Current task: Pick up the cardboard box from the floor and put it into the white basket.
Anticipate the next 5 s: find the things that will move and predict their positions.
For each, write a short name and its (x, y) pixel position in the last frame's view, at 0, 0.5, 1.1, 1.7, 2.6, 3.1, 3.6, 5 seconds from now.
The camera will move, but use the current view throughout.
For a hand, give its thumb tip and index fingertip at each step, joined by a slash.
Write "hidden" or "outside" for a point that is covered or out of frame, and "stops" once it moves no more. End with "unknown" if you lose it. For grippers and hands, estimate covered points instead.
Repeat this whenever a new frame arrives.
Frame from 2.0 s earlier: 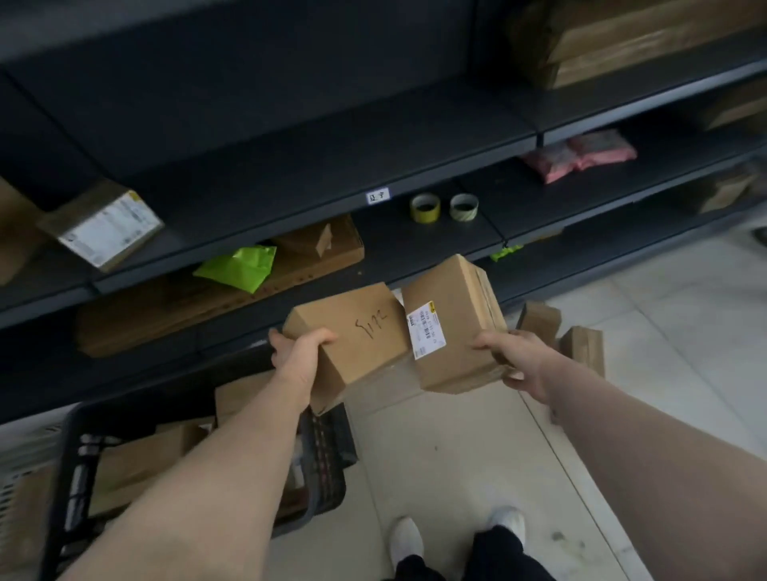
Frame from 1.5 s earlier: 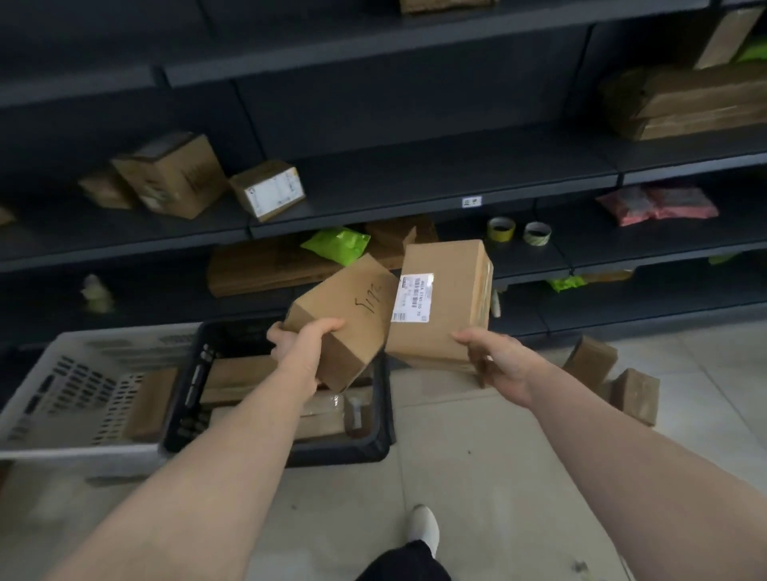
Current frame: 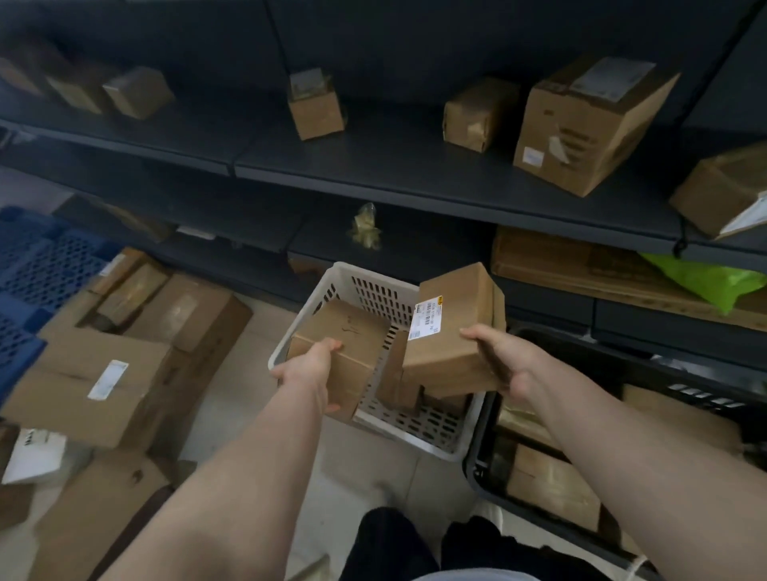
cardboard box marked 2615: (339, 353) (332, 328) (326, 363) (326, 363) hidden hidden hidden hidden
cardboard box marked 2614: (454, 331) (415, 314) (452, 298) (477, 338) (533, 452) (332, 344) (317, 343) hidden
left hand: (345, 341)/(297, 366) (330, 307)/(332, 305) (424, 282)/(426, 299) (457, 324)/(477, 323) (530, 417)/(503, 413) (338, 328)/(322, 326) (330, 309)/(336, 311) outside
right hand: (452, 327)/(473, 340) (411, 314)/(428, 330) (452, 311)/(475, 311) (512, 339)/(533, 345) (596, 507)/(630, 486) (406, 378)/(406, 365) (377, 356)/(377, 348) outside

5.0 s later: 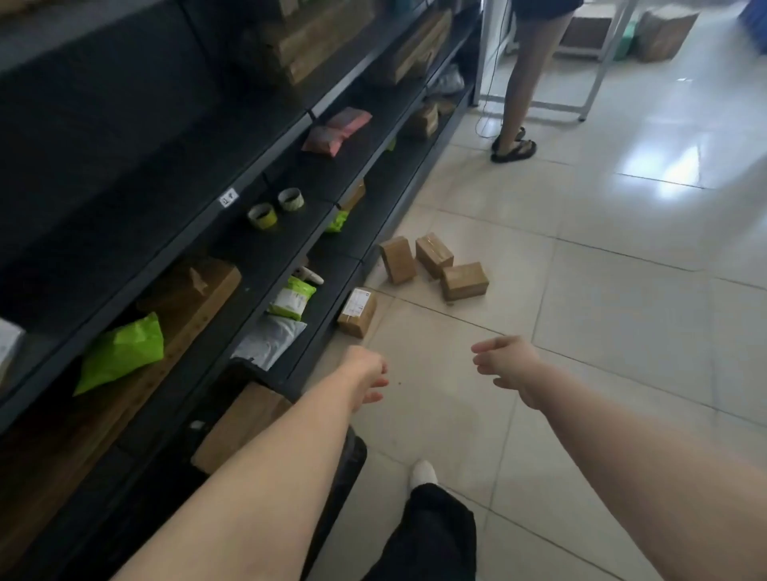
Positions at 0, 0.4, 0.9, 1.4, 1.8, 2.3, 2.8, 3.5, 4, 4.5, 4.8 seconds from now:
cardboard box marked 2617: (397, 260) (397, 260) (397, 260) (397, 260) (397, 260) (397, 260) (391, 256) (385, 157) (367, 165) (337, 287) (226, 485)
cardboard box marked 2616: (434, 254) (434, 254) (434, 254) (434, 254) (434, 254) (433, 249) (433, 236) (425, 133) (425, 110) (386, 188) (323, 335)
left hand: (380, 366)/(385, 363) (404, 265)/(409, 264) (433, 207)/(430, 206) (419, 211)/(408, 212) (407, 237)/(394, 227) (402, 255)/(390, 234) (402, 241)/(372, 240) (403, 137)/(362, 147) (364, 134)/(350, 169) (353, 248)/(310, 318) (303, 452)/outside
right hand: (480, 359)/(473, 352) (489, 265)/(483, 260) (497, 193)/(493, 188) (473, 213)/(467, 211) (444, 242)/(444, 242) (428, 263)/(447, 244) (432, 233)/(449, 240) (440, 154)/(451, 126) (430, 133)/(443, 106) (422, 205)/(383, 157) (358, 309)/(310, 297)

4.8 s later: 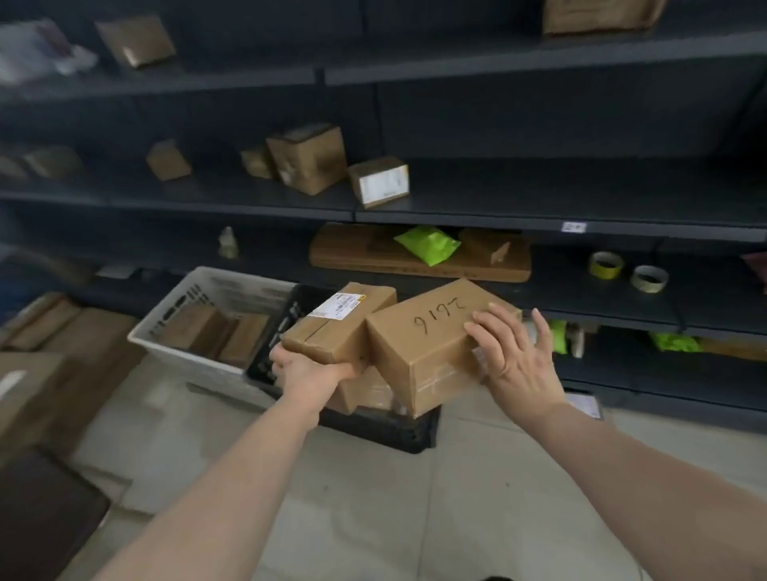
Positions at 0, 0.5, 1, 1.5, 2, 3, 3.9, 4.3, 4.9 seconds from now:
cardboard box marked 2617: (340, 329) (191, 378) (162, 320) (205, 298) (212, 287) hidden hidden hidden hidden
cardboard box marked 2616: (441, 344) (288, 336) (258, 294) (265, 285) (249, 302) (250, 311) stops
left hand: (362, 365)/(293, 343) (194, 364)/(144, 388) (158, 308)/(121, 336) (200, 293)/(196, 307) (189, 284)/(196, 288) (377, 388)/(383, 395) (658, 440)/(666, 444) (716, 446)/(717, 452) (698, 488)/(693, 487)
right hand: (497, 374)/(472, 322) (287, 369)/(301, 301) (229, 310)/(270, 278) (225, 287)/(271, 266) (230, 276)/(246, 277) (404, 466)/(399, 462) (747, 561)/(741, 541) outside (763, 576)/(766, 565)

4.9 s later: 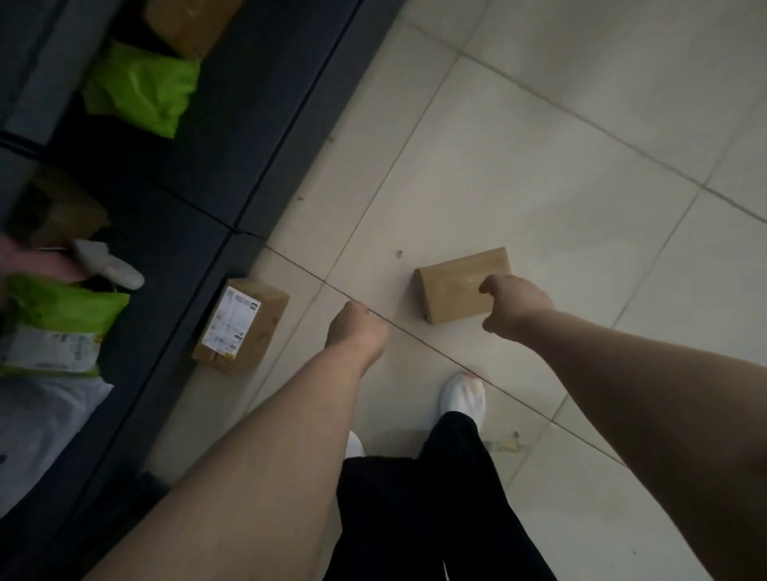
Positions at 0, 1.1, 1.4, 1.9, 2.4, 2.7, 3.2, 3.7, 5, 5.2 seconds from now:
cardboard box marked 2613: (463, 286) (363, 302) (373, 312) (363, 350) (293, 358) (155, 420) hidden hidden hidden hidden
cardboard box marked 2618: (241, 325) (241, 325) (254, 322) (269, 382) (155, 384) outside hidden hidden outside outside
left hand: (376, 321)/(374, 316) (263, 351)/(218, 324) (272, 350)/(214, 331) (254, 394)/(247, 400) (30, 480)/(76, 440) unknown
right hand: (490, 321)/(480, 289) (341, 340)/(352, 273) (357, 352)/(347, 282) (328, 373)/(383, 294) (192, 402)/(345, 249) unknown

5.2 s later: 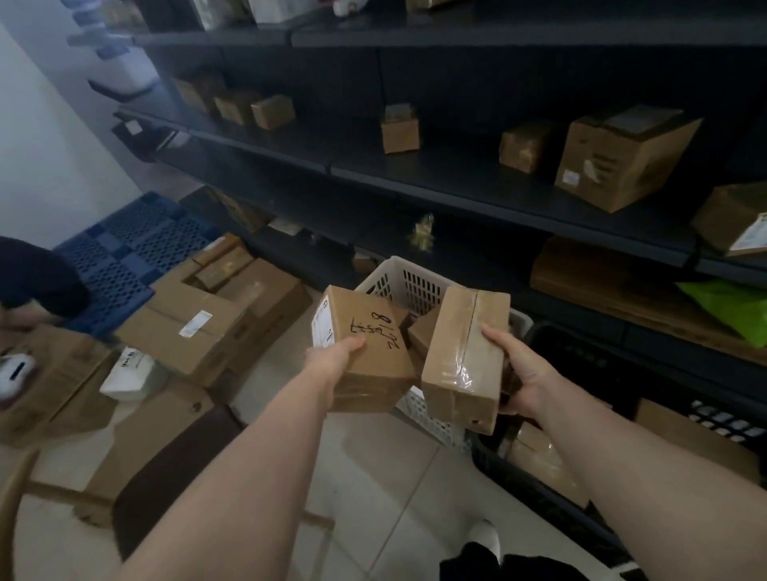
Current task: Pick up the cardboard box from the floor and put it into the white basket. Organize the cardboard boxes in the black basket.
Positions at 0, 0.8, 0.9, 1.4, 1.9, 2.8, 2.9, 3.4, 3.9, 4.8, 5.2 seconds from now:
cardboard box marked 2613: (466, 357) (449, 305) (446, 305) (478, 315) (488, 338) (508, 369) (500, 376) (431, 354) (418, 301) stops
cardboard box marked 2618: (363, 349) (380, 304) (373, 311) (369, 303) stops
left hand: (365, 333)/(334, 353) (358, 278)/(356, 288) (354, 279)/(355, 288) (442, 254)/(444, 271) (464, 261)/(467, 294) (462, 341)/(478, 326) (462, 351)/(475, 339) (400, 335)/(400, 335) (393, 280)/(397, 279) (529, 343)/(537, 348) (571, 401)/(577, 392)
right hand: (471, 327)/(486, 347) (424, 255)/(442, 277) (421, 253)/(439, 276) (455, 259)/(489, 290) (537, 305)/(516, 318) (505, 373)/(528, 364) (496, 361)/(517, 372) (425, 340)/(447, 336) (430, 299)/(439, 291) (610, 438)/(615, 434) (704, 526)/(705, 520)

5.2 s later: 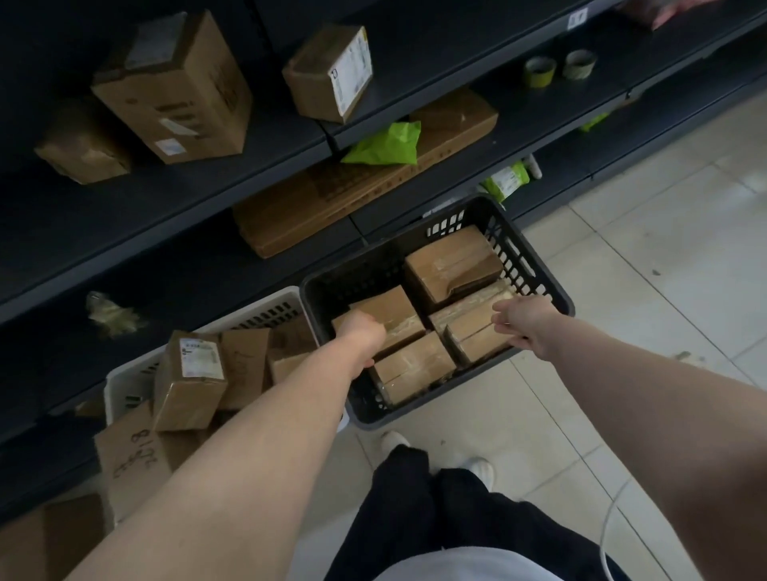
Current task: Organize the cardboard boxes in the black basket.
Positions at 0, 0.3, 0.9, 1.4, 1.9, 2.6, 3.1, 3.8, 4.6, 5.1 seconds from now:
taped cardboard box with blue-and-white label: (383, 319) (383, 319) (383, 319) (383, 321) (382, 310) (389, 318) (374, 311) (355, 314) (361, 307) (361, 307)
small cardboard box with clear tape: (413, 368) (413, 368) (413, 368) (413, 368) (413, 368) (413, 368) (413, 368) (413, 368) (413, 368) (417, 348)
left hand: (380, 334)/(376, 318) (392, 305)/(389, 299) (384, 326)/(368, 300) (372, 353)/(361, 293) (381, 324)/(353, 289) (393, 280)/(367, 295) (364, 315)/(349, 306) (356, 318)/(344, 303) (423, 346)/(419, 326) (431, 365)/(411, 325)
right hand: (505, 316)/(500, 307) (496, 299)/(491, 296) (449, 279)/(442, 278) (424, 301)/(413, 300) (412, 281)/(418, 297) (404, 280)/(411, 288) (402, 299)/(400, 292) (382, 306)/(373, 294) (433, 314)/(424, 316) (432, 309)/(424, 309)

